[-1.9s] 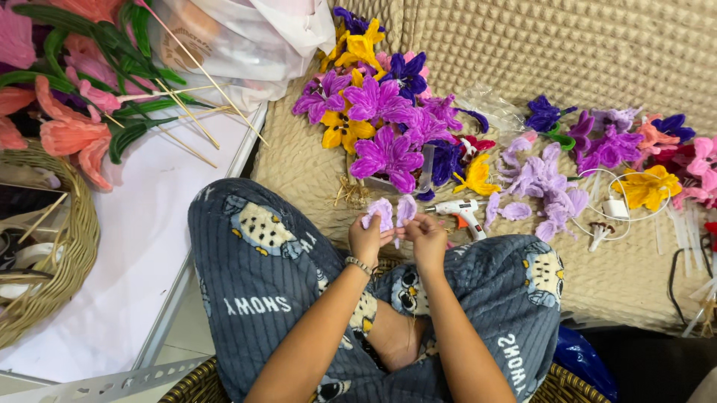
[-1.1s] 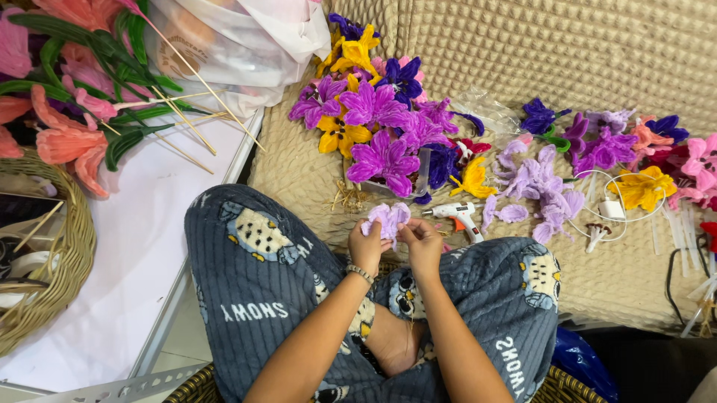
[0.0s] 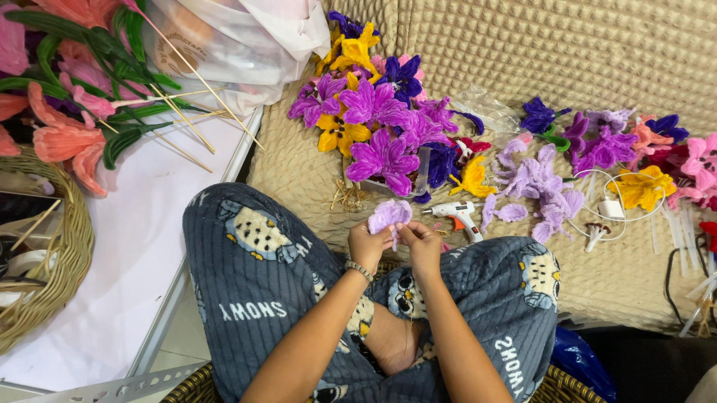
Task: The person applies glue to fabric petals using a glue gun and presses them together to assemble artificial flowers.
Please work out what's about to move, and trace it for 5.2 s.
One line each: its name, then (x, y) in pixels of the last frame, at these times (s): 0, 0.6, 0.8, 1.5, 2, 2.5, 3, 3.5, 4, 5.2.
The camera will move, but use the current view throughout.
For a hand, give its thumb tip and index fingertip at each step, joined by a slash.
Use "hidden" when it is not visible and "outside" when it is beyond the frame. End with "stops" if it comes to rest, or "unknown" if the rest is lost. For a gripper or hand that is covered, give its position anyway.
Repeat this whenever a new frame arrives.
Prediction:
lilac fabric flower head: (390, 215) (392, 215) (392, 217) (392, 216) (391, 215) (392, 216) (379, 215) (378, 208) (375, 210) (384, 225)
left hand: (396, 224)/(390, 219) (394, 226)/(389, 221) (393, 226)/(388, 222) (394, 228)/(389, 224) (394, 224)/(390, 220) (398, 225)/(394, 220) (387, 221)/(381, 218) (385, 223)/(380, 223) (384, 225)/(384, 223) (390, 222)/(389, 201)
right hand: (397, 223)/(398, 223) (397, 226)/(395, 227) (396, 227)/(394, 230) (396, 229)/(396, 233) (395, 228)/(395, 230) (400, 226)/(396, 229) (397, 230)/(400, 212) (391, 236)/(379, 223) (390, 232)/(394, 243) (402, 233)/(394, 242)

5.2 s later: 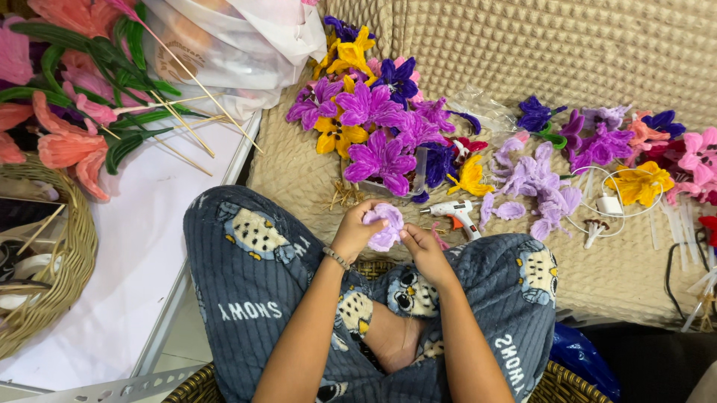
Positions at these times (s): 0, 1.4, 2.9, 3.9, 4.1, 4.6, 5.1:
lilac fabric flower head: (383, 225) (387, 223) (399, 211) (347, 191) (338, 163) (349, 126) (343, 184)
left hand: (389, 222)/(388, 201) (399, 221)/(399, 188) (378, 229)/(393, 189) (376, 189)/(367, 199) (368, 163)/(363, 162) (373, 145)/(375, 147) (364, 199)/(355, 206)
right hand: (401, 232)/(393, 241) (401, 227)/(389, 231) (404, 227)/(396, 234) (405, 223)/(405, 218) (466, 190)/(466, 190) (480, 213)/(483, 213) (484, 213)/(485, 213)

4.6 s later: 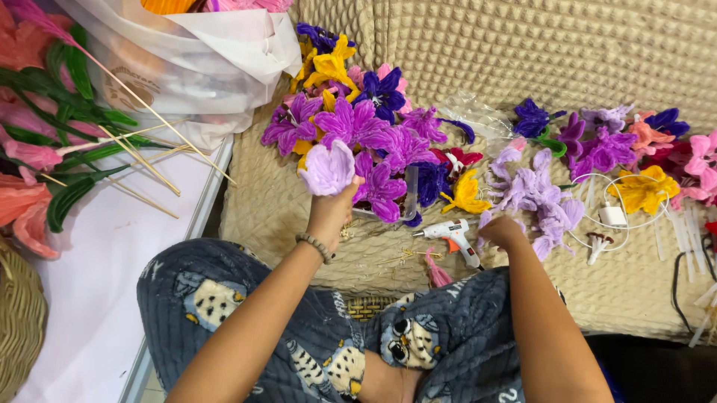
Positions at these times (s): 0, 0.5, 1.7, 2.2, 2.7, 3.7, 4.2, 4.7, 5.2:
lilac fabric flower head: (328, 168) (327, 220) (309, 218) stops
white glue gun with orange trigger: (451, 233) (451, 233) (461, 233) (462, 213) (458, 215) (592, 186) (592, 189) (638, 214) (644, 215)
left hand: (358, 180)/(361, 181) (352, 230)/(343, 234) (384, 259)/(371, 255) (398, 220)/(407, 227) (403, 212)/(420, 229) (282, 142)/(283, 141) (403, 222)/(414, 222) (434, 230)/(441, 240) (493, 226)/(485, 241)
right hand: (477, 232)/(481, 231) (482, 231)/(483, 230) (472, 249)/(480, 243) (476, 237)/(479, 223) (472, 239)/(474, 224) (565, 206)/(584, 196) (550, 202)/(577, 197) (589, 217)/(622, 223) (591, 218)/(620, 224)

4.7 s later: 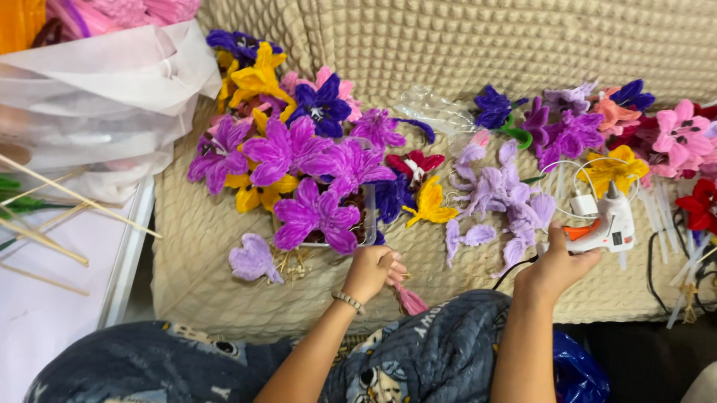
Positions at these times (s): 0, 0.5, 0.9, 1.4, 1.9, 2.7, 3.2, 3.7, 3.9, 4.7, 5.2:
white glue gun with orange trigger: (608, 226) (617, 224) (608, 215) (612, 200) (596, 202) (492, 205) (410, 228) (397, 218) (395, 219) (389, 221) (385, 221)
lilac fabric petal: hidden hidden (474, 156) (480, 159) (386, 261) (376, 250) (396, 261) (350, 255) stops
left hand: (394, 254)/(403, 263) (459, 236)/(452, 253) (503, 207)/(509, 172) (482, 191)/(493, 161) (383, 260)/(377, 246) (364, 256)/(369, 243) (387, 269)/(387, 262) (347, 252)/(350, 244) stops
right hand: (557, 225)/(592, 229) (559, 229)/(590, 233) (552, 228)/(572, 233) (553, 221)/(577, 223) (541, 208)/(570, 211) (454, 215)/(480, 209) (399, 246)/(405, 236) (400, 250)/(426, 229) (399, 247)/(432, 221) (402, 238)/(427, 225) (403, 233)/(425, 228)

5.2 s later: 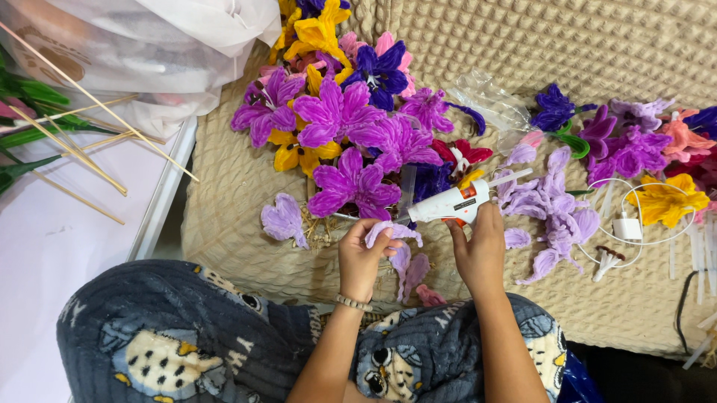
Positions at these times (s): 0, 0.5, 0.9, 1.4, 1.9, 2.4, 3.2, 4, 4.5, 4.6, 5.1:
white glue gun with orange trigger: (453, 204) (456, 203) (455, 203) (455, 226) (460, 231) stops
lilac fabric petal: (391, 232) (387, 229) (382, 229) (372, 226) (373, 227) (385, 236) (386, 235) (394, 230) stops
lilac fabric petal: (400, 263) (400, 263) (400, 263) (400, 263) (400, 263) (429, 226) (413, 228) (421, 222) (416, 223) (417, 223) hidden
left hand: (389, 230)/(385, 223) (384, 227)/(380, 221) (380, 226)/(377, 219) (369, 222)/(366, 215) (372, 224)/(371, 218) (391, 241)/(386, 231) (396, 241)/(392, 232) (402, 244)/(394, 230) (395, 237)/(393, 232) (398, 238)/(395, 232) (405, 244)/(403, 236)
right hand: (447, 220)/(472, 220) (454, 217)/(476, 217) (458, 220)/(478, 219) (450, 258)/(476, 235) (408, 256)/(410, 251) (437, 228)/(437, 222) (417, 234)/(418, 226) (417, 232)/(417, 235) (409, 237)/(409, 239) stops

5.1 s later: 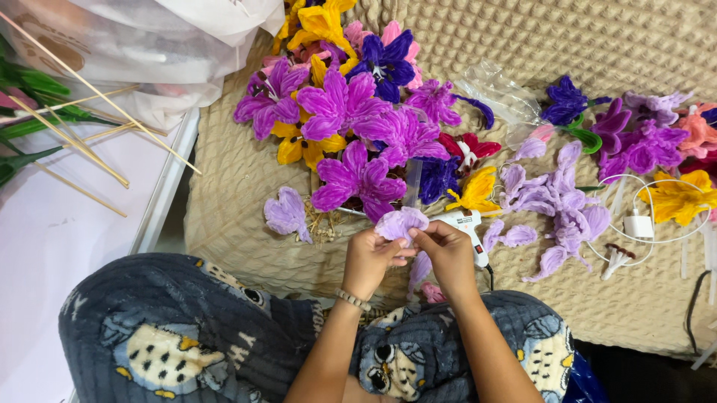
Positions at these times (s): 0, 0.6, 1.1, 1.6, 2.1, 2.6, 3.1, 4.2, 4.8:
white glue gun with orange trigger: (465, 227) (465, 227) (465, 227) (465, 227) (465, 227) (465, 227) (465, 227) (456, 225) (476, 209)
lilac fabric petal: (400, 224) (398, 224) (398, 221) (383, 216) (384, 214) (377, 216) (390, 221) (378, 216) (370, 216)
left hand: (408, 240)/(406, 231) (407, 237)/(406, 234) (406, 238)/(405, 232) (398, 227)/(395, 234) (402, 231)/(400, 233) (399, 226)/(395, 239) (403, 235)/(401, 238) (395, 233)/(396, 234) (391, 229)/(392, 233)
right hand: (412, 232)/(414, 232) (411, 233)/(410, 230) (409, 231)/(409, 238) (401, 236)/(393, 231) (399, 237)/(393, 235) (394, 239)/(394, 240) (403, 238)/(404, 231) (470, 243)/(476, 231) (467, 245)/(486, 229)

